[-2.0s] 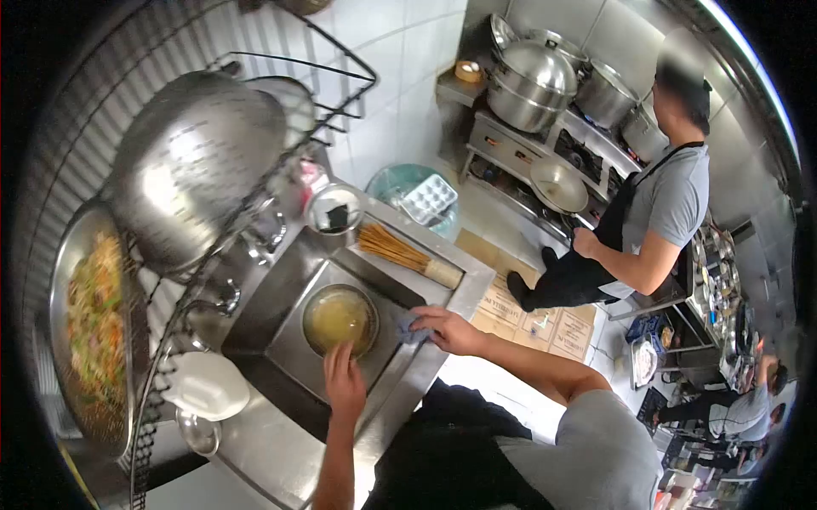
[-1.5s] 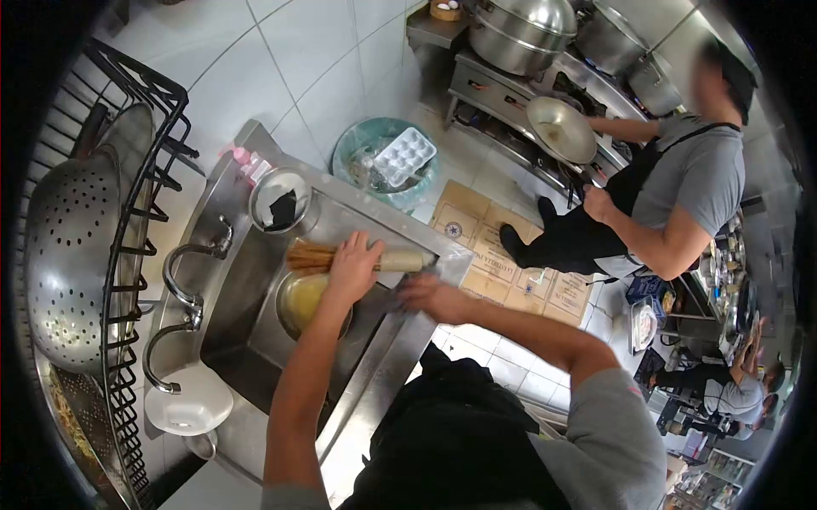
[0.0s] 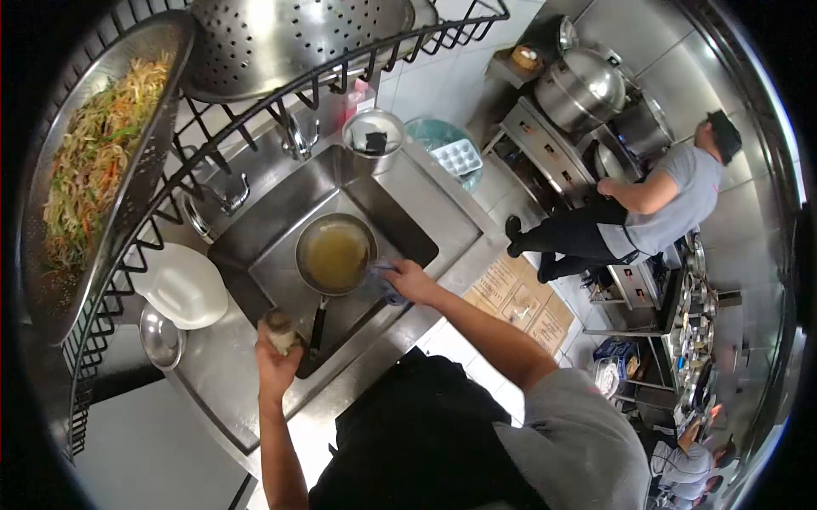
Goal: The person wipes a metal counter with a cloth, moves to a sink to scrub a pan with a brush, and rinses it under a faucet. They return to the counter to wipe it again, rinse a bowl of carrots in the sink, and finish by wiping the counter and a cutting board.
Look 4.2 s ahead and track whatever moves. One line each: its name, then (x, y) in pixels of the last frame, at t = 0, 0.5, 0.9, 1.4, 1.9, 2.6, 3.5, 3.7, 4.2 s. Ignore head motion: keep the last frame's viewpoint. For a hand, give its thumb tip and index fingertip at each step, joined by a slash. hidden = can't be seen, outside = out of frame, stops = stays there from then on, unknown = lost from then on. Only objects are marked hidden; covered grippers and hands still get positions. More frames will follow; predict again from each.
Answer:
blue-gray cloth: (388, 283) (514, 212) (481, 221) (437, 292) (320, 365) (367, 278) (323, 251) (325, 237) (339, 195)
bamboo scrubbing brush: (281, 331) (334, 267) (427, 198) (435, 196) stops
left hand: (297, 342)/(284, 319) (338, 283)/(336, 253) (444, 207)/(457, 198) (450, 203)/(458, 194) (315, 271)/(315, 255) (267, 379)/(265, 371) (318, 260)/(315, 258) (319, 225)/(312, 220) (323, 180)/(309, 176)
right hand: (382, 270)/(387, 270) (521, 201)/(512, 202) (486, 247)/(488, 229) (465, 300)/(460, 280) (328, 381)/(318, 372) (369, 262)/(356, 256) (306, 236)/(302, 221) (318, 215)/(313, 199) (358, 146)/(358, 137)

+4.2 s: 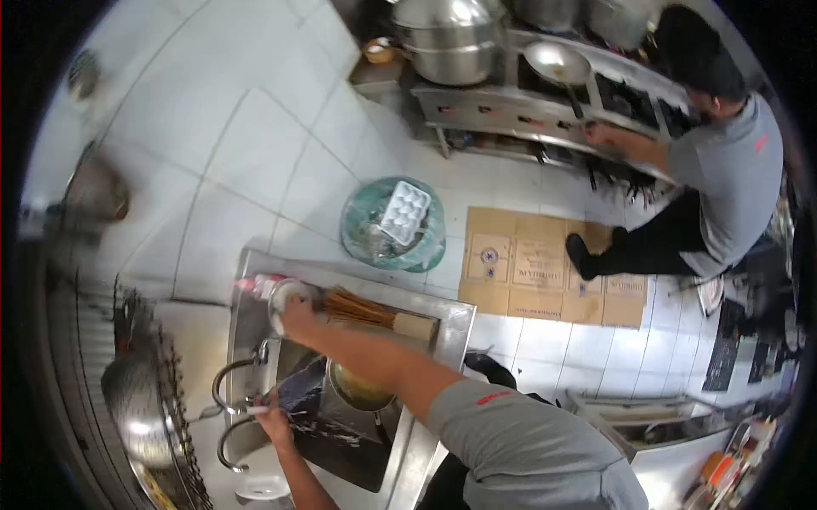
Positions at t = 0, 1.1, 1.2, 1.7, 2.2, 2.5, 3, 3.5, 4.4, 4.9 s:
blue-gray cloth: (300, 385) (280, 374) (286, 369) (281, 311) (277, 343) (282, 401) (294, 414) (301, 406) (278, 402) (288, 415)
left hand: (278, 390)/(272, 389) (244, 373)/(241, 373) (234, 372)/(233, 371) (300, 325)/(292, 318) (280, 375)/(295, 359) (278, 382)/(277, 360) (285, 402)/(284, 391) (270, 401)/(268, 390) (274, 408)/(272, 402) (280, 422)/(275, 411)
right hand: (290, 325)/(286, 314) (296, 374)/(277, 361) (303, 357)/(289, 347) (296, 305)/(284, 299) (249, 339)/(254, 319) (278, 442)/(275, 427) (272, 416)/(275, 408) (264, 391)/(266, 379) (254, 409)/(252, 380) (272, 446)/(278, 438)

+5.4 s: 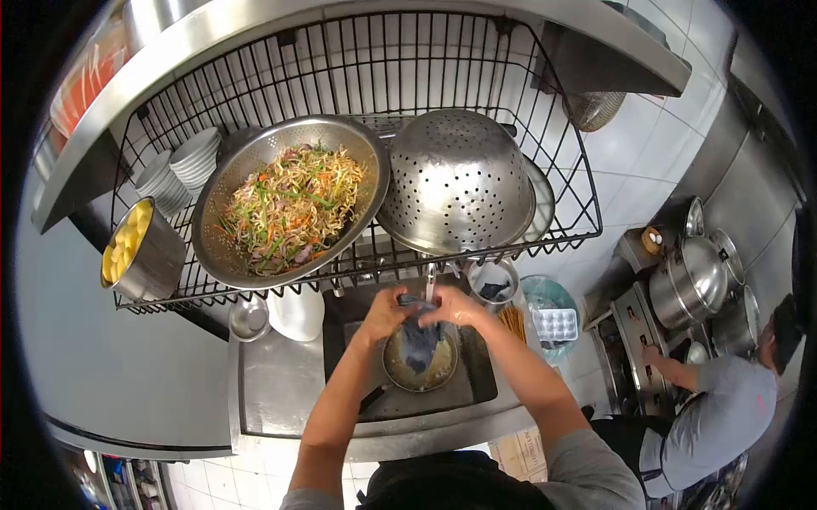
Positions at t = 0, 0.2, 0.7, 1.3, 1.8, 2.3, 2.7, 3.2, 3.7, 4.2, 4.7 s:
blue-gray cloth: (420, 335) (420, 317) (432, 327) (421, 317) (419, 319) (417, 320) (427, 314) (441, 307) (442, 321) (431, 279) (403, 292)
left hand: (418, 305)/(416, 297) (404, 295)/(400, 294) (411, 283)/(425, 291) (386, 285)/(397, 290) (411, 295)/(426, 290) (410, 296)/(410, 295) (418, 294)/(422, 283) (416, 284)/(421, 284) (422, 280)/(425, 273) (419, 287)/(424, 287) (423, 335)/(427, 314)
right hand: (419, 315)/(425, 305) (447, 304)/(450, 298) (426, 279)/(428, 278) (452, 291)/(449, 290) (387, 313)/(396, 311) (432, 317)/(439, 312) (396, 310)/(402, 308) (456, 270)/(451, 270) (428, 306)/(430, 283) (415, 283)/(423, 283) (408, 295)/(413, 274)

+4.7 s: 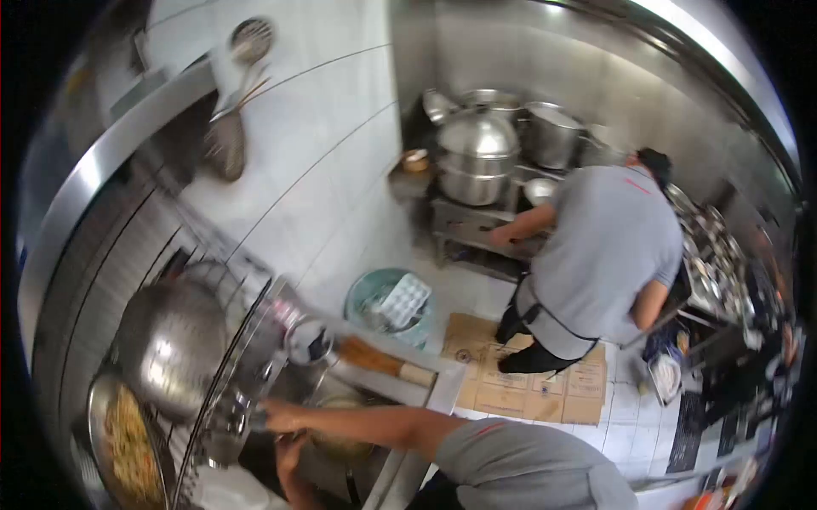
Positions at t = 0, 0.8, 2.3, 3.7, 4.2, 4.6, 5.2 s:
blue-gray cloth: (262, 419) (267, 424) (295, 435) (288, 425) (292, 433) (283, 430) (276, 412)
left hand: (307, 430)/(295, 413) (255, 426)/(271, 413) (349, 438)/(338, 437) (266, 428)/(260, 423) (272, 428)/(265, 429) (254, 445)/(247, 449) (273, 430)/(270, 427)
right hand: (265, 419)/(253, 401) (266, 424)/(263, 414) (260, 456)/(265, 458) (276, 425)/(264, 414) (268, 423)/(265, 416) (282, 387)/(279, 383) (266, 395)/(259, 393)

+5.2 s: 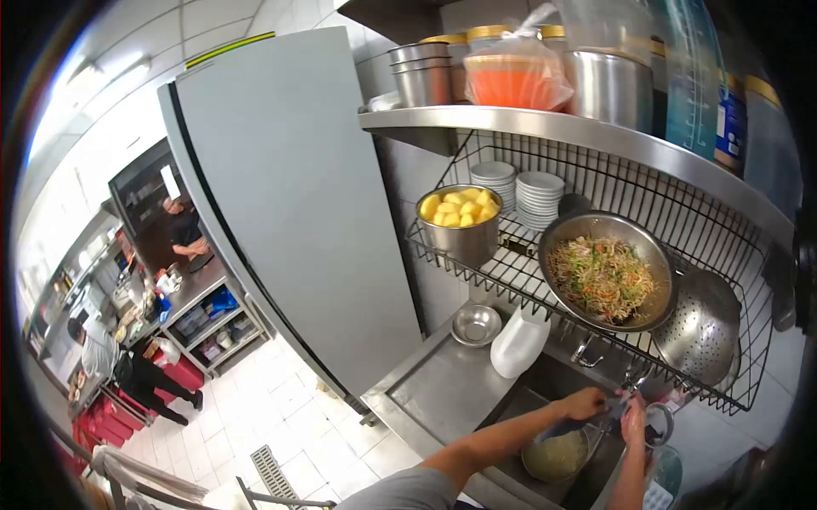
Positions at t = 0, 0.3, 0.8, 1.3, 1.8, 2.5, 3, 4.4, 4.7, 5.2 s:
blue-gray cloth: (614, 408) (598, 422) (589, 423) (610, 421) (605, 413) (598, 412) (588, 436) hidden (556, 460) (557, 446)
left hand: (604, 408)/(603, 402) (599, 405)/(606, 399) (596, 405)/(603, 398) (602, 396)/(606, 393) (593, 417)/(601, 403) (605, 394)/(603, 409) (624, 403)/(622, 404) (563, 503)/(582, 486) (561, 469)/(561, 468) (549, 451)/(545, 444)
right hand: (627, 398)/(624, 389) (616, 403)/(614, 406) (617, 407)/(620, 397) (620, 403)/(631, 390) (611, 408)/(615, 395) (607, 403)/(613, 406) (603, 410)/(593, 408) (583, 434)/(579, 438) (571, 441)/(576, 436) (556, 450)/(565, 432)

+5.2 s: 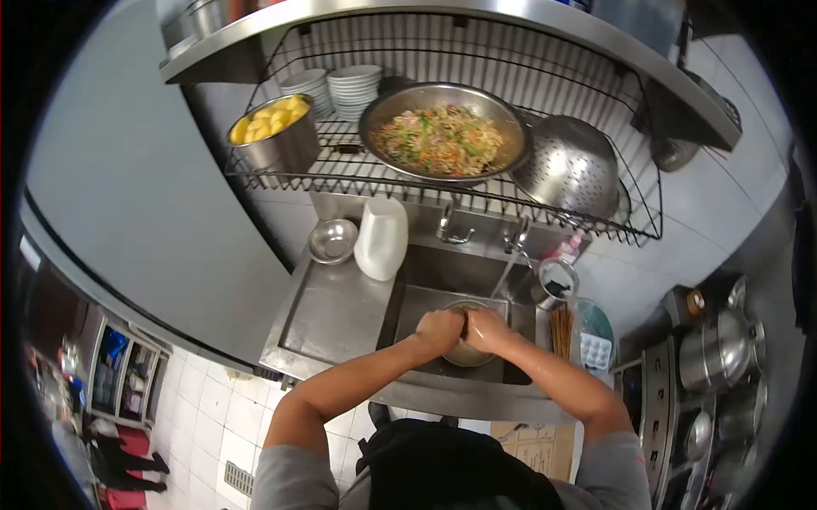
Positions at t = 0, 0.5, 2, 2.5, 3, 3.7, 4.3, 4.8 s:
blue-gray cloth: (465, 326) hidden (480, 294) (482, 301) (405, 340) (334, 490) (287, 469) (216, 418)
left hand: (459, 335)/(451, 329) (491, 340)/(470, 335) (472, 298)/(472, 289) (478, 288)/(485, 278) (413, 352)/(408, 345) (340, 493)/(334, 496) (283, 467)/(286, 472) (211, 426)/(218, 423)
right hand: (465, 331)/(465, 310) (488, 334)/(471, 315) (487, 296)/(490, 288) (465, 309)/(479, 313) (488, 273)/(483, 281) (524, 240)/(520, 239) (326, 361)/(318, 346) (236, 404)/(233, 392)

